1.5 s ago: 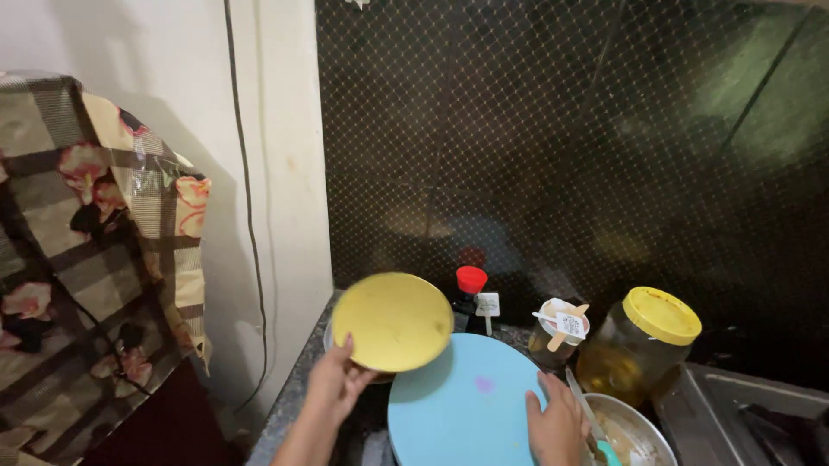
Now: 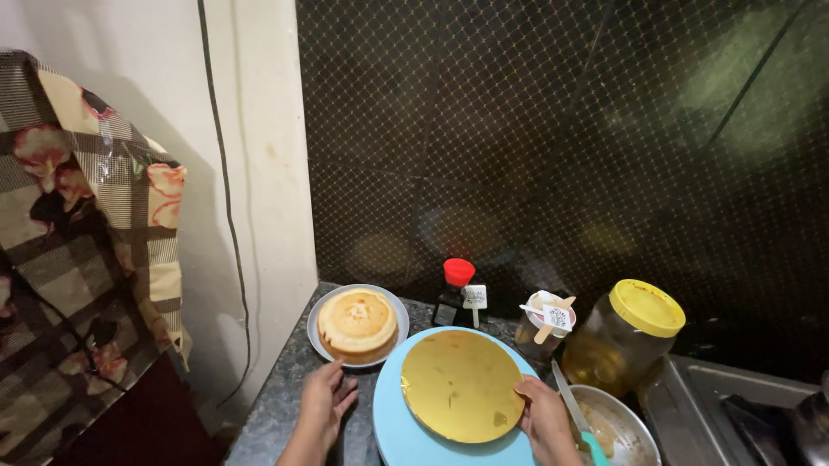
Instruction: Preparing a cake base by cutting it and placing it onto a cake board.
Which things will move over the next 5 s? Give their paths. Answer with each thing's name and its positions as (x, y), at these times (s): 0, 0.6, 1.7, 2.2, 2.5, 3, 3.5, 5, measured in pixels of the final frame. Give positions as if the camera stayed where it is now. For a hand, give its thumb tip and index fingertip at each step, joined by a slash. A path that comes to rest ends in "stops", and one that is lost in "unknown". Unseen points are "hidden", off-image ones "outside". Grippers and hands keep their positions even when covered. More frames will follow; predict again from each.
round gold cake board: (462, 386) (463, 390) (449, 429) stops
top sponge cake slice: (358, 318) (358, 318) (337, 330) (342, 336) (345, 336) (344, 339) (330, 330) (456, 410)
left hand: (333, 363)/(337, 362) (320, 337)/(323, 339) (291, 308)/(304, 308) (303, 307)/(316, 316) (307, 311)/(314, 318) (305, 316)/(320, 323) (299, 318)/(316, 313) (398, 351)/(446, 358)
right hand: (520, 384)/(508, 377) (520, 386)/(515, 378) (364, 310)/(368, 318) (364, 309)/(364, 315) (361, 311)/(359, 315) (351, 315)/(347, 315) (320, 318)/(330, 300) (499, 394)/(488, 399)

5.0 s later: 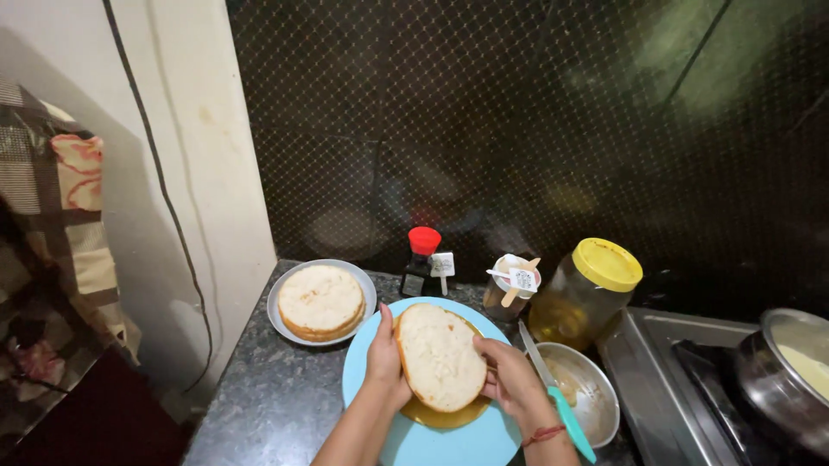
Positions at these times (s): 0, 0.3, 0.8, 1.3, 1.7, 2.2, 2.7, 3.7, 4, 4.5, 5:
round gold cake board: (443, 384) (443, 384) (443, 384) (443, 384) (443, 384) (443, 384) (443, 384) (443, 384) (433, 357) (437, 356) (435, 337)
top sponge cake slice: (440, 357) (441, 357) (436, 357) (435, 358) (436, 358) (435, 362) (430, 359) (436, 356) (436, 356) (437, 359) (438, 333)
left hand: (382, 307)/(429, 311) (369, 295)/(412, 303) (364, 305)/(400, 301) (368, 302)/(400, 301) (381, 286)/(407, 289) (383, 286)/(411, 289) (361, 289)/(390, 285) (346, 312)/(380, 304) (341, 318)/(377, 306) (342, 318)/(377, 308) (351, 327)/(379, 321)
right hand: (480, 339)/(469, 346) (480, 334)/(472, 343) (483, 327)/(475, 332) (486, 326)/(473, 319) (484, 309)/(472, 299) (482, 313)/(464, 303) (437, 362)/(433, 326) (498, 347)/(498, 329) (497, 338)/(492, 327) (495, 334)/(481, 325) (494, 333)/(482, 321)

